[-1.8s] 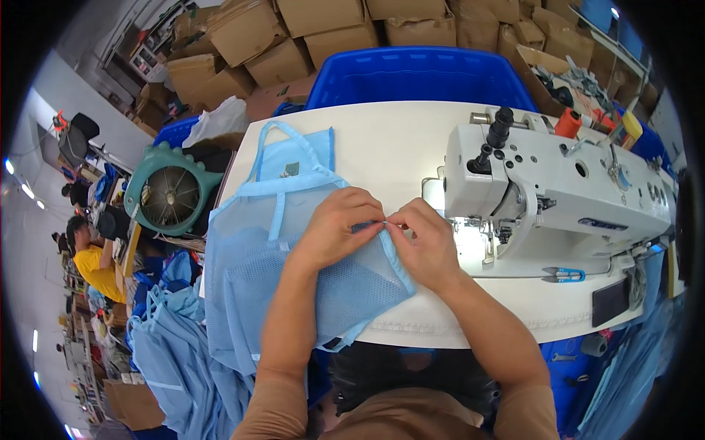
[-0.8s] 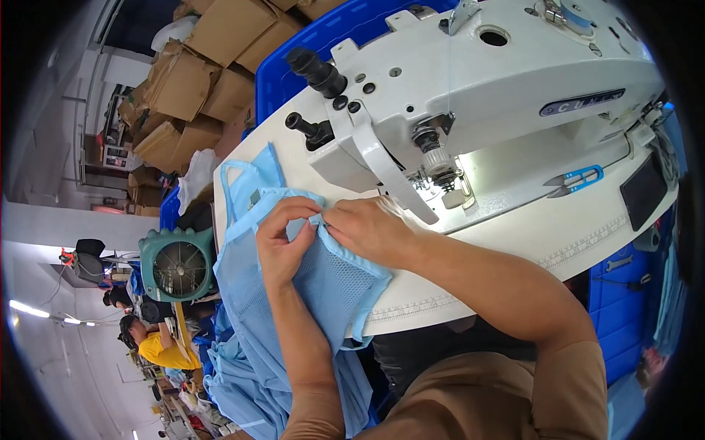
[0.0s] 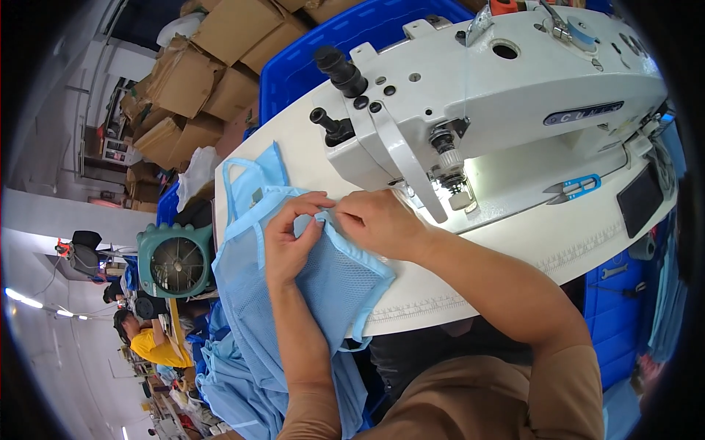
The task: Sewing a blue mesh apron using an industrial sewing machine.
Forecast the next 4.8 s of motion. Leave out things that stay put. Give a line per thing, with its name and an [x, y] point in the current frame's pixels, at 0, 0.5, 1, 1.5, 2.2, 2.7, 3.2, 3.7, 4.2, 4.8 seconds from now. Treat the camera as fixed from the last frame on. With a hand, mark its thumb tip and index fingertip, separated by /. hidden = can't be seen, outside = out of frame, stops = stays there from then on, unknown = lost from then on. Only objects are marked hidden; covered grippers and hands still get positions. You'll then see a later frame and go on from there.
light blue mesh apron: [295, 275] [295, 273] [288, 276] [284, 274] [280, 274] stops
left hand: [321, 222]/[320, 215] [323, 223]/[324, 215] [323, 223]/[322, 216] [327, 224]/[326, 217] [331, 224]/[331, 214] stops

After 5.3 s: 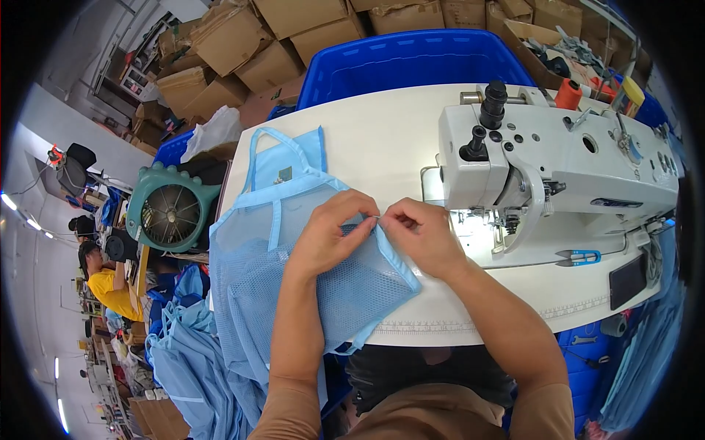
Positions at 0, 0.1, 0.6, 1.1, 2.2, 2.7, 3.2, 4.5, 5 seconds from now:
light blue mesh apron: [297, 262] [297, 261] [298, 260] [298, 263] [291, 287] [307, 303] [316, 310] [318, 304] [330, 303]
left hand: [373, 224]/[375, 215] [371, 223]/[373, 215] [370, 223]/[372, 215] [374, 228]/[377, 217] [356, 239]/[362, 229] [387, 244]/[386, 236] [400, 245]/[401, 221] [403, 226]/[401, 224] [419, 247]/[413, 246]
right hand: [387, 222]/[390, 221] [393, 220]/[389, 224] [383, 232]/[380, 225] [388, 225]/[391, 220] [371, 242]/[370, 240] [404, 251]/[404, 250] [415, 245]/[417, 243] [415, 241]/[416, 245] [431, 252]/[433, 251]

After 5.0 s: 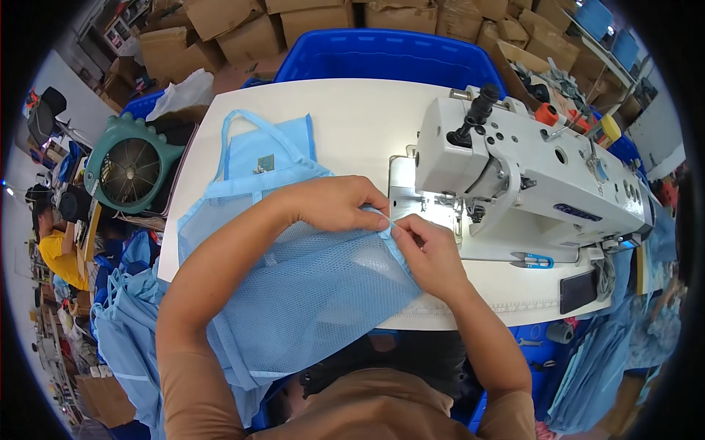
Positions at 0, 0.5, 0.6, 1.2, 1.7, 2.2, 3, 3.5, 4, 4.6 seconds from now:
light blue mesh apron: [289, 275] [284, 272] [284, 271] [283, 271] [280, 273] [276, 273] [282, 275] [286, 285] [257, 301] [289, 218]
left hand: [385, 227]/[377, 227] [386, 223]/[372, 229] [385, 223]/[368, 229] [376, 238]/[378, 225] [367, 228]/[374, 221] [372, 236]/[369, 226] [365, 232]/[360, 221] [362, 238]/[355, 224] [238, 194]/[238, 188] [376, 159]/[385, 145]
right hand: [394, 234]/[396, 234] [390, 239]/[395, 229] [388, 241]/[395, 230] [390, 234]/[395, 231] [382, 236]/[387, 231] [382, 240]/[384, 238] [374, 238]/[377, 230] [369, 237]/[371, 244] [313, 261]/[320, 263] [401, 213]/[395, 224]

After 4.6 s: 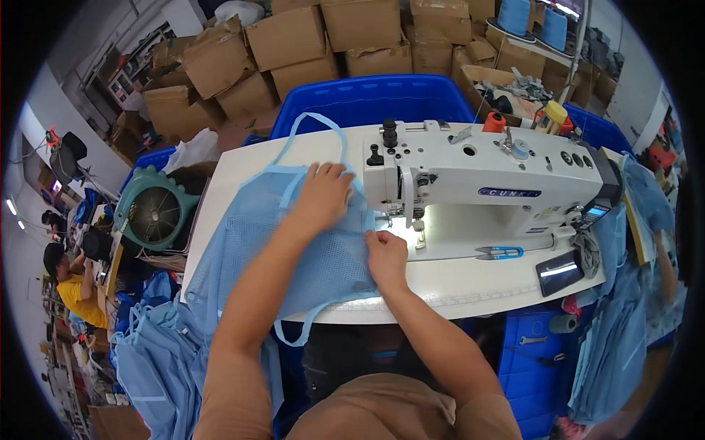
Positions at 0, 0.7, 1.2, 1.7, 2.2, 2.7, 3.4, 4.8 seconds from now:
light blue mesh apron: [281, 244] [284, 247] [285, 245] [289, 238] [293, 232] [291, 233] [298, 235] [277, 242]
left hand: [342, 191]/[349, 179] [373, 244]/[377, 231] [375, 246]/[378, 232] [375, 237]/[376, 220] [377, 236]/[376, 223] [377, 235]/[375, 220] [379, 248]/[378, 243] [387, 242]/[383, 238]
right hand: [367, 230]/[366, 241] [384, 238]/[389, 250] [384, 251]/[392, 243] [389, 256]/[387, 240] [396, 255]/[393, 238] [393, 253]/[392, 239] [402, 243]/[407, 244] [402, 236]/[403, 234]

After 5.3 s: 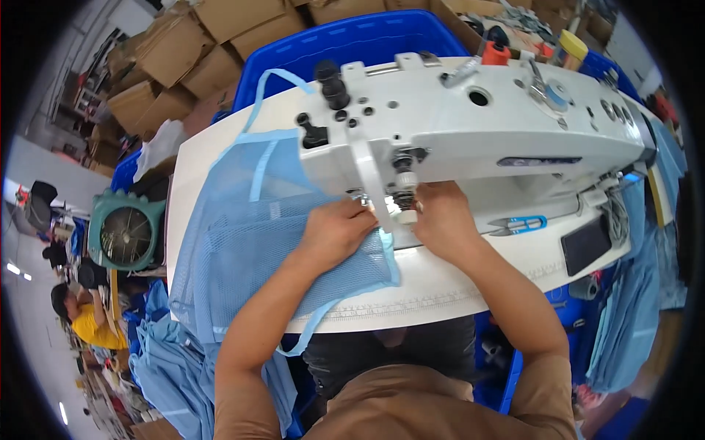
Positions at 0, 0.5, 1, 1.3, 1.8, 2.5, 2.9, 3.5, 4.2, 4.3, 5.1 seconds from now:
light blue mesh apron: [270, 236] [274, 237] [272, 235] [268, 234] [265, 232] [269, 232] [266, 237] [262, 233] [265, 234] [268, 237] [280, 261]
left hand: [369, 225]/[374, 218] [370, 229]/[369, 216] [370, 224]/[367, 219] [372, 226]/[371, 219] [368, 226]/[373, 217] [402, 263]/[377, 237] [380, 252]/[371, 242] [366, 234]/[363, 210] [372, 240]/[372, 226] [377, 239]/[378, 227] [379, 242]/[374, 231]
right hand: [404, 209]/[407, 203] [398, 222]/[398, 220] [393, 222]/[396, 218] [392, 221]/[397, 219] [399, 222]/[401, 218] [402, 222]/[405, 220] [397, 227]/[399, 224] [392, 236]/[394, 230] [395, 238]/[391, 226] [393, 238]/[393, 229] [391, 232]/[394, 231]

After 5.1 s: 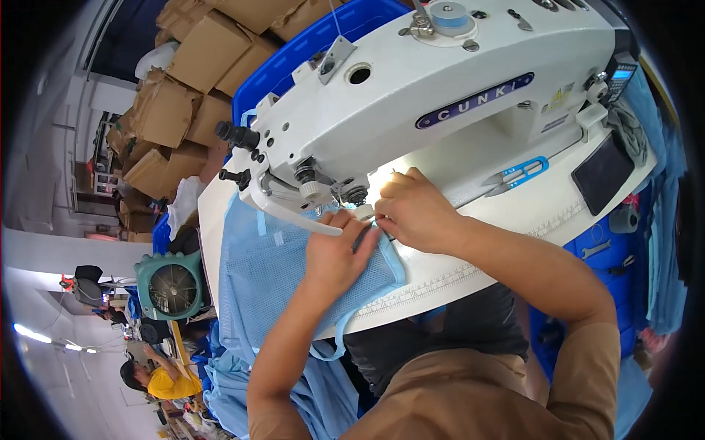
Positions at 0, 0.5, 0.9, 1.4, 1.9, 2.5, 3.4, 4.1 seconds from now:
left hand: [376, 234]/[368, 225] [384, 233]/[365, 227] [357, 226]/[359, 225] [357, 226]/[354, 222] [359, 221]/[351, 219] [357, 221]/[348, 215] [358, 220]/[346, 212] [348, 219]/[346, 213]
right hand: [387, 221]/[390, 219] [390, 219]/[389, 220] [390, 215]/[387, 216] [377, 220]/[379, 216] [376, 216]/[380, 214] [375, 218]/[380, 218] [373, 215]/[377, 214] [373, 211]/[378, 211]

